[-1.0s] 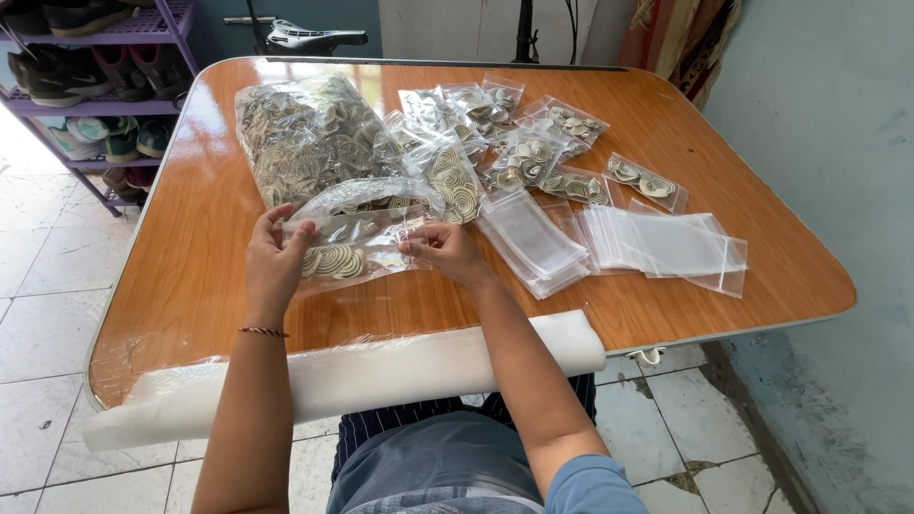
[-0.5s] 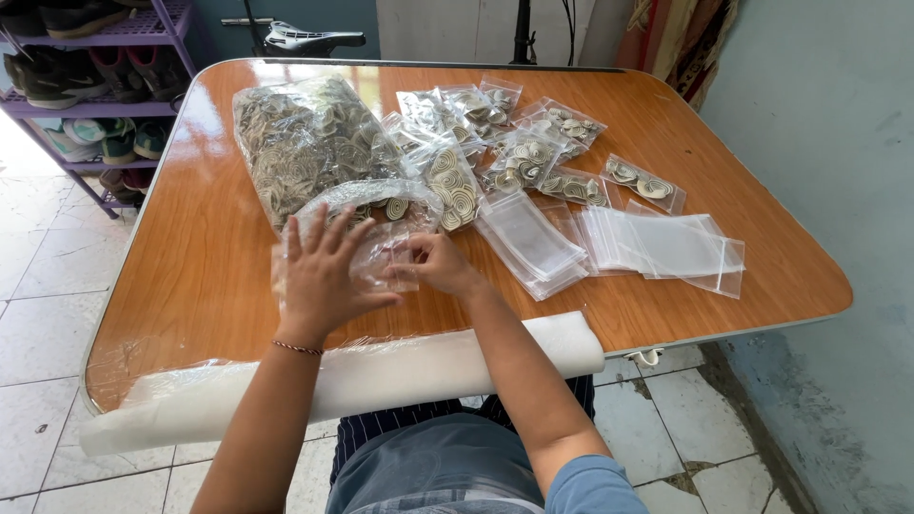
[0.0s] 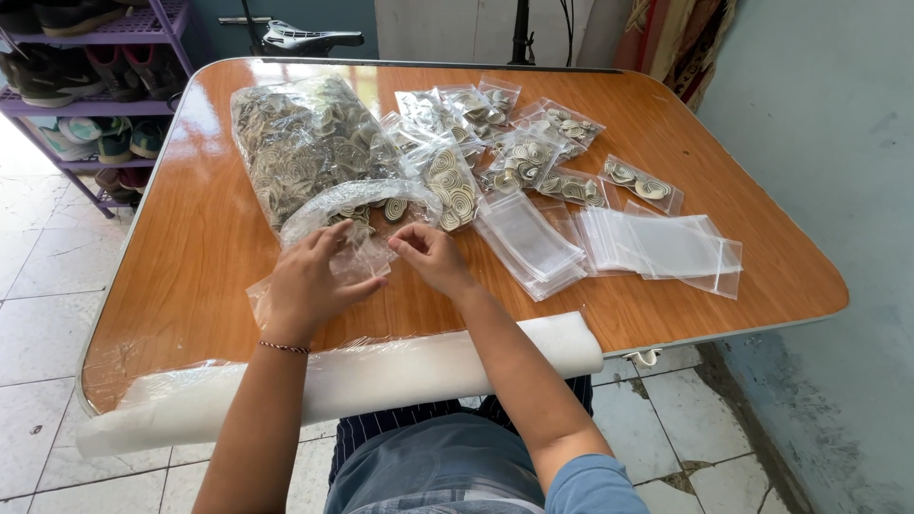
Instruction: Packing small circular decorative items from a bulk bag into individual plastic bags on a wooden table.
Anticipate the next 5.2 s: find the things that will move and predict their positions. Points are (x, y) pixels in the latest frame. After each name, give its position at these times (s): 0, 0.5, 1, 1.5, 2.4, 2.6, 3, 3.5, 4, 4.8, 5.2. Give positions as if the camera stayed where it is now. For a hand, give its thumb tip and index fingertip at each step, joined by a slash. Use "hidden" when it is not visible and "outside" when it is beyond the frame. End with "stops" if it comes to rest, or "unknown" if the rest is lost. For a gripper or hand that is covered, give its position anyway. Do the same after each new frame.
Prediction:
small clear plastic bag with spiral ornaments: (323, 278) (308, 270) (307, 269) (306, 267) (301, 268) (302, 265) (310, 266) (312, 262) (313, 263) (316, 268) (338, 236)
bunch of round spiral ornaments: hidden hidden hidden hidden (374, 219) (369, 238) (364, 251) (356, 259) hidden hidden (363, 238)
left hand: (384, 284)/(353, 222) (367, 261)/(315, 206) (364, 259)/(314, 207) (363, 259)/(311, 207) (378, 268)/(336, 204) (377, 269)/(341, 206) (380, 278)/(355, 213) (381, 280)/(357, 211) (378, 280)/(360, 215) (383, 283)/(366, 217) (354, 237)/(289, 191)
right hand: (393, 244)/(391, 243) (365, 266)/(363, 265) (325, 261)/(336, 246) (347, 259)/(353, 254) (388, 215)/(382, 211) (374, 235)/(367, 234) (379, 236)/(365, 239) (367, 253)/(358, 262) (372, 261)/(363, 263) (373, 261)/(368, 257) (391, 224)/(385, 215)

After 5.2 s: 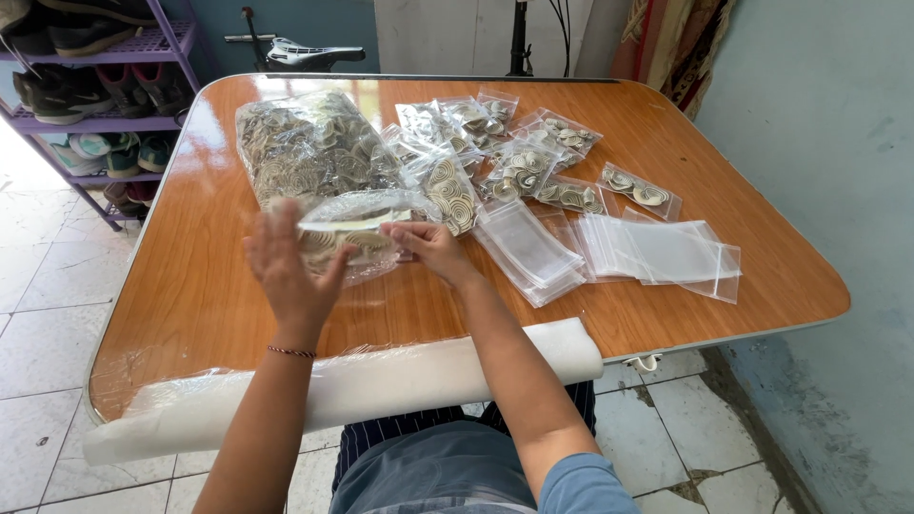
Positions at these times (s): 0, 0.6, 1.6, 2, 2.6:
small clear plastic bag with spiral ornaments: (340, 246) (326, 238) stops
bunch of round spiral ornaments: (364, 247) (352, 246) (335, 234) (324, 226) (319, 229)
left hand: (355, 247)/(292, 202) (323, 234)/(307, 217) (317, 237)/(303, 231) (323, 236)/(308, 234) (330, 245)/(322, 237)
right hand: (391, 233)/(386, 225) (379, 249)/(376, 237) (363, 256)/(359, 247) (367, 252)/(349, 244) (369, 263)/(349, 242)

